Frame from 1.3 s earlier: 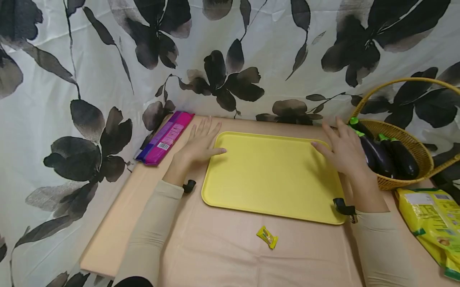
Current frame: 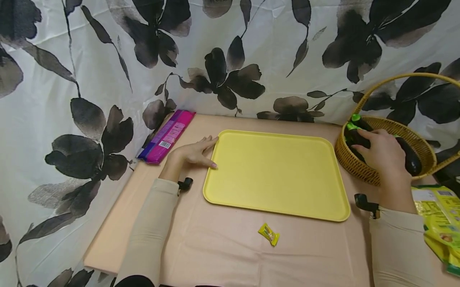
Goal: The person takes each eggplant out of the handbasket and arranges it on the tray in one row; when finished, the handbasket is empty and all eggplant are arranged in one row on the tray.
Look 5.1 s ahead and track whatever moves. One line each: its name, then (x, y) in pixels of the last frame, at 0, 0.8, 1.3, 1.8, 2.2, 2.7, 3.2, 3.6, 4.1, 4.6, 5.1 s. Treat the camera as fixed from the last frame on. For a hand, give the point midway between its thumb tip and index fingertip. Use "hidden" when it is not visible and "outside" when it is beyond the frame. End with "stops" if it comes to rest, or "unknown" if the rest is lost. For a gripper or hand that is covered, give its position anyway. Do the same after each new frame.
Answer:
dark purple eggplant with green stem: (364, 141) (366, 136) (341, 136) (298, 140) (270, 143) (248, 150) (240, 153) (235, 155) (231, 155) (223, 155) (223, 155)
right hand: (357, 137) (364, 129) (337, 128) (294, 134) (264, 140) (242, 148) (232, 150) (227, 151) (223, 149) (225, 143) (256, 126)

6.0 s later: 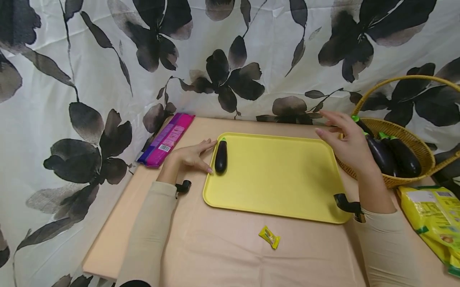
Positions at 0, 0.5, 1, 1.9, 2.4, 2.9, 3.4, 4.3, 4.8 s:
dark purple eggplant with green stem: (379, 156) (379, 156) (379, 156) (378, 149) (386, 142) (364, 129) (328, 134) (277, 137) (258, 147)
right hand: (319, 121) (348, 120) (367, 123) (368, 142) (379, 134) (357, 123) (324, 126) (270, 133) (251, 143)

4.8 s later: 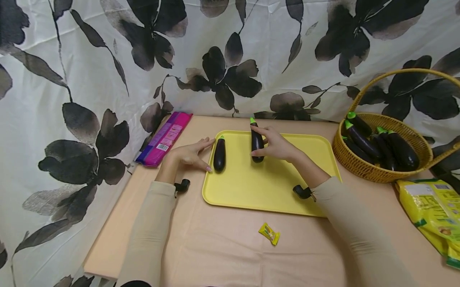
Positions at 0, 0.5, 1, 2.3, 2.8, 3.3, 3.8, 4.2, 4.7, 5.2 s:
dark purple eggplant with green stem: (257, 143) (249, 148) (243, 153) (231, 154) stops
right hand: (249, 139) (241, 145) (235, 149) (226, 148) (239, 135) (273, 124) (305, 119) (328, 116) (347, 115) (352, 124)

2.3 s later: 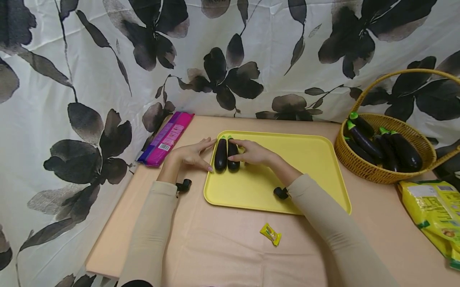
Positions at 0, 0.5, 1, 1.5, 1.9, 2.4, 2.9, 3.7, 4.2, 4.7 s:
right hand: (228, 149) (241, 136) (275, 125) (308, 120) (331, 118) (350, 117) (355, 125) (357, 133) (358, 137) (361, 137)

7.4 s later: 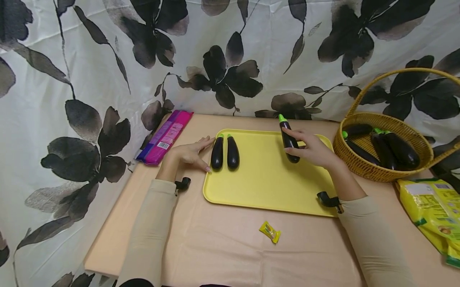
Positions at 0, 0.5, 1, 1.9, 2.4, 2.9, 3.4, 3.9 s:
dark purple eggplant with green stem: (290, 141) (275, 144) (259, 147) (250, 153) (245, 153) stops
right hand: (284, 137) (268, 144) (252, 146) (240, 152) (237, 151) (240, 146) (271, 127) (301, 119)

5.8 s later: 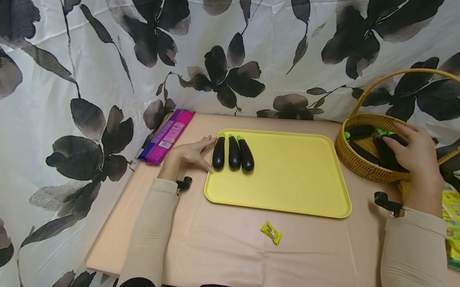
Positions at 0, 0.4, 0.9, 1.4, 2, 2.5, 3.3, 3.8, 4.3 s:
dark purple eggplant with green stem: (402, 147) (402, 147) (400, 147) (399, 144) (383, 137) (354, 135) (316, 142) (297, 150) (282, 158)
right hand: (395, 126) (400, 134) (400, 140) (401, 137) (380, 124) (348, 124) (309, 135) (290, 143) (275, 153)

